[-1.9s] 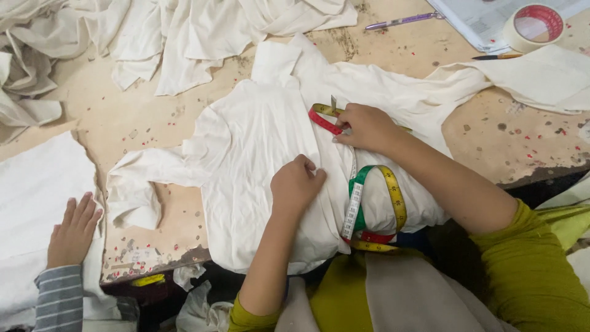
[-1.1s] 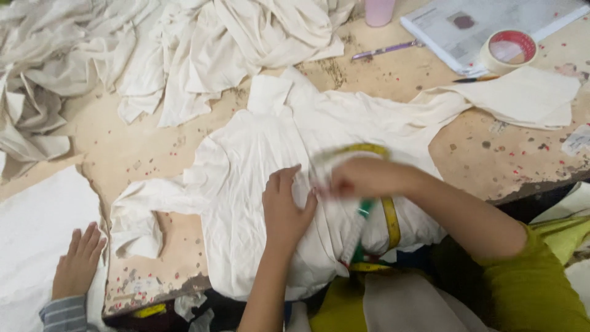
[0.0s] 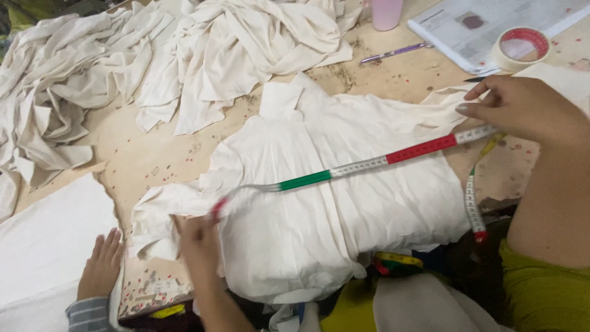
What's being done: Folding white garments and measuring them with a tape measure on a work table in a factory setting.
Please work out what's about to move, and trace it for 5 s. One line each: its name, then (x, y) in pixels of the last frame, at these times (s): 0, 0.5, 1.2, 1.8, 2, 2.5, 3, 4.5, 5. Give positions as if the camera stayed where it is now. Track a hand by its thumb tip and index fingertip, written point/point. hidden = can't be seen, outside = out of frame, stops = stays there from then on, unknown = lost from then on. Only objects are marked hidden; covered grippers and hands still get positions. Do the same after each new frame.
multicolored tape measure: (369, 164) (370, 171) (355, 148) (349, 154) (352, 155) (350, 169) (367, 174) (350, 177) (349, 179)
left hand: (208, 218)/(215, 223) (301, 219)/(299, 218) (202, 227)/(205, 223) (212, 222)/(214, 222) (215, 222)/(210, 220) (214, 221)/(210, 221) (215, 222)/(212, 220) (338, 217)/(328, 212) (334, 221)/(332, 217)
right hand: (457, 109)/(466, 107) (307, 230)/(285, 195) (255, 201)/(261, 203) (238, 211)/(236, 208) (235, 213)/(235, 207) (428, 145)/(429, 143) (460, 145)/(460, 143) (301, 135)/(311, 131) (304, 130)/(312, 130)

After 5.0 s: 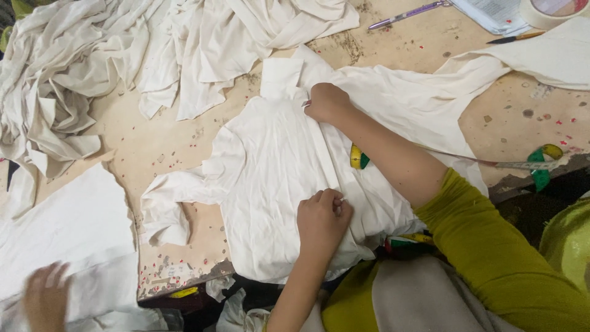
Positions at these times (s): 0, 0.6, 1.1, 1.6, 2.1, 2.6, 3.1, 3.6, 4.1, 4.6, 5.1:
multicolored tape measure: (359, 158) (375, 154) (429, 174) (449, 158) (423, 179) (363, 145) (363, 149) (362, 147) (363, 147) (393, 248) (411, 182)
white collared long-sleeve shirt: (327, 166) (331, 161) (328, 163) (325, 159) (329, 159) (325, 161) (328, 161) (329, 155) (326, 153) (321, 158) (326, 156)
left hand: (342, 204)/(339, 199) (343, 160)/(332, 131) (355, 159)/(329, 128) unknown
right hand: (309, 107)/(318, 107) (323, 107)/(327, 111) (433, 117)/(447, 113) (439, 110)/(454, 97) (356, 91)/(347, 93) (301, 150)/(295, 140) (301, 149)/(295, 140) (301, 148)/(296, 139) (301, 148)/(295, 139) (267, 153)/(283, 136) (228, 202)/(226, 189)

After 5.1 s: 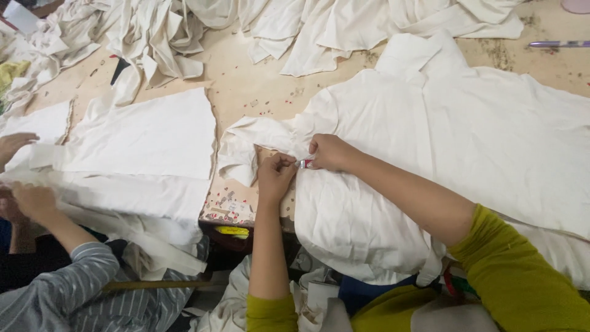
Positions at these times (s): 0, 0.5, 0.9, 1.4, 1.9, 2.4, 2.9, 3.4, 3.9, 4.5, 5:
multicolored tape measure: (525, 224) (526, 224) (409, 158) (485, 166) (481, 168) (461, 168) (444, 151) (564, 196) (561, 198) (566, 201) (554, 201)
white collared long-sleeve shirt: (429, 161) (421, 165) (421, 165) (421, 165) (421, 165) (421, 165) (420, 165) (412, 166) (417, 163) stops
left hand: (297, 164)/(294, 161) (299, 165)/(295, 160) (297, 165)/(293, 162) (296, 164)/(293, 162) (293, 166)/(290, 161) (383, 164)/(378, 157) (433, 211)/(416, 199) (422, 211)/(418, 202) (423, 211)/(423, 200) (439, 194)/(427, 191) (445, 163)/(437, 133)
right hand: (310, 167)/(312, 154) (307, 165)/(310, 154) (436, 155)/(440, 141) outside outside (496, 191)/(499, 136) (444, 76)/(440, 72) (403, 103)/(419, 98) (410, 98)/(423, 93) (415, 101)/(424, 97) (562, 108)/(571, 117)

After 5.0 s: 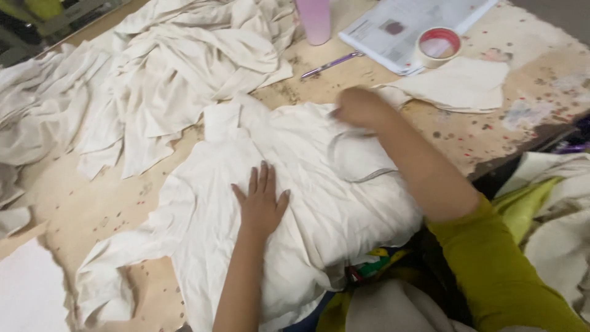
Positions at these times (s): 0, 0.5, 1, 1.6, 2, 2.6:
multicolored tape measure: (369, 175) (404, 168) (423, 171) (374, 260) (370, 165) (369, 165)
right hand: (331, 114)/(343, 115) (367, 133)/(375, 129) (372, 139)/(378, 134) (367, 130)/(377, 127) (250, 132)/(251, 127) (251, 136)/(249, 129)

